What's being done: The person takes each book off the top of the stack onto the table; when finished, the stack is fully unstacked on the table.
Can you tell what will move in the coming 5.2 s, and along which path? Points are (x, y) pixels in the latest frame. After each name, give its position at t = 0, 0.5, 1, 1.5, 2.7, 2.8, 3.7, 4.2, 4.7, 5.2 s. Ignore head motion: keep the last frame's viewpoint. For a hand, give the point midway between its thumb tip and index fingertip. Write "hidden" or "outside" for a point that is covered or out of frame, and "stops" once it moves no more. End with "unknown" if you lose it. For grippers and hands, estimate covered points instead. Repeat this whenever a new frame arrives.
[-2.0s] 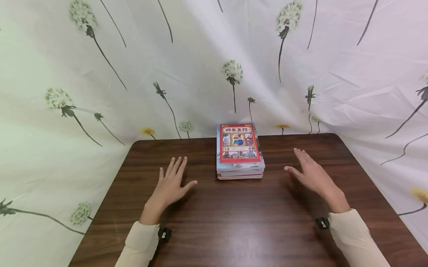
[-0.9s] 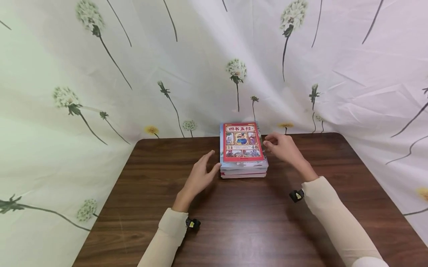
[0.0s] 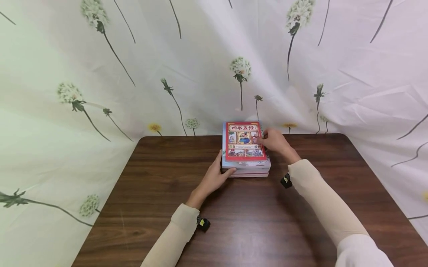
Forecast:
red illustrated book: (245, 141) (247, 141) (251, 141) (253, 140) (281, 137) (285, 136) (301, 141) (298, 146) (294, 151) (293, 151)
right hand: (250, 139) (252, 138) (255, 139) (258, 140) (286, 131) (290, 131) (307, 135) (302, 140) (299, 145) (297, 147)

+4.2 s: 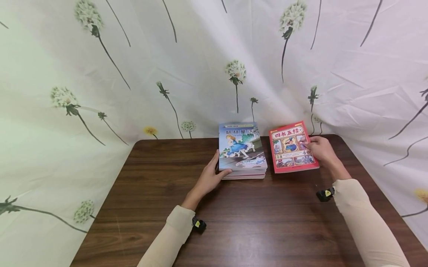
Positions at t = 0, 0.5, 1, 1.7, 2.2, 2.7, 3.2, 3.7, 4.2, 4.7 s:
right hand: (297, 141) (294, 146) (293, 148) (289, 151) (288, 151) (282, 147) (262, 139) (249, 138) (247, 144) (248, 146)

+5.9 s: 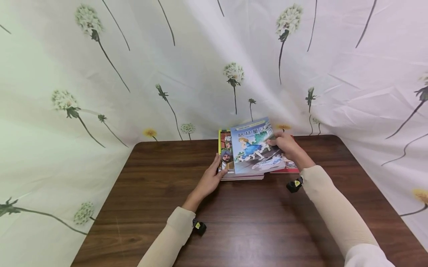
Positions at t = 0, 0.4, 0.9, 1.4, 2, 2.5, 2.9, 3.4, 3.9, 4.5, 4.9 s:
light blue fairy tale book: (256, 146) (263, 146) (277, 144) (297, 144) (318, 150) (322, 151) (325, 152) (329, 154) stops
right hand: (259, 139) (268, 136) (282, 134) (303, 135) (321, 142) unknown

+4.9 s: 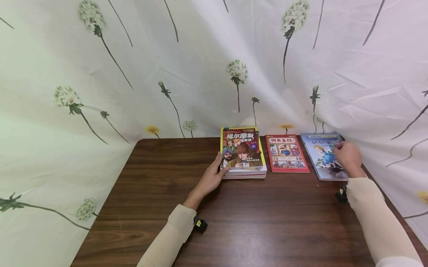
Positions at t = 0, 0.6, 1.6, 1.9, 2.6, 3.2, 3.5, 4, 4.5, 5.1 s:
dark red Sherlock Holmes comic book: (241, 148) (241, 148) (241, 148) (241, 148) (241, 148) (241, 149) (241, 149) (241, 146) (237, 145) (224, 141)
right hand: (327, 150) (284, 147) (252, 163) stops

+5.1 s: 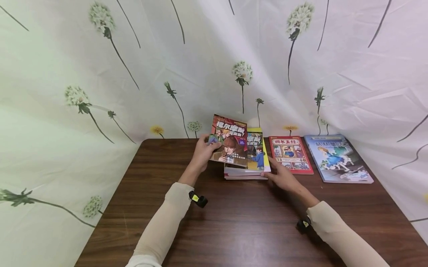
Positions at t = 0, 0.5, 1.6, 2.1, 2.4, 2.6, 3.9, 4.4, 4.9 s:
dark red Sherlock Holmes comic book: (229, 141) (214, 141) (201, 150) (202, 156) stops
left hand: (208, 138) (193, 139) (180, 150) (182, 154) (190, 157) (194, 160) (196, 151) (214, 149) (225, 159)

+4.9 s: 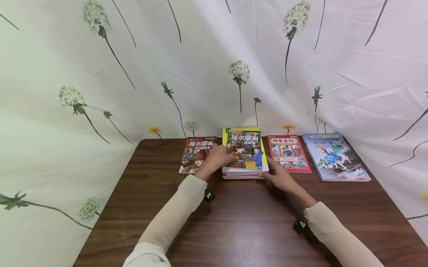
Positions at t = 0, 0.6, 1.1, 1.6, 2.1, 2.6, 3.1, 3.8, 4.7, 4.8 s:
green Sherlock Holmes comic book with boy in blue: (243, 150) (242, 150) (242, 148) (239, 148) (237, 151) (229, 145) (215, 141) (189, 140) (162, 144) (160, 145)
left hand: (223, 159) (220, 159) (222, 158) (221, 147) (218, 146) (209, 143) (196, 137) (170, 136) (144, 143) (143, 144)

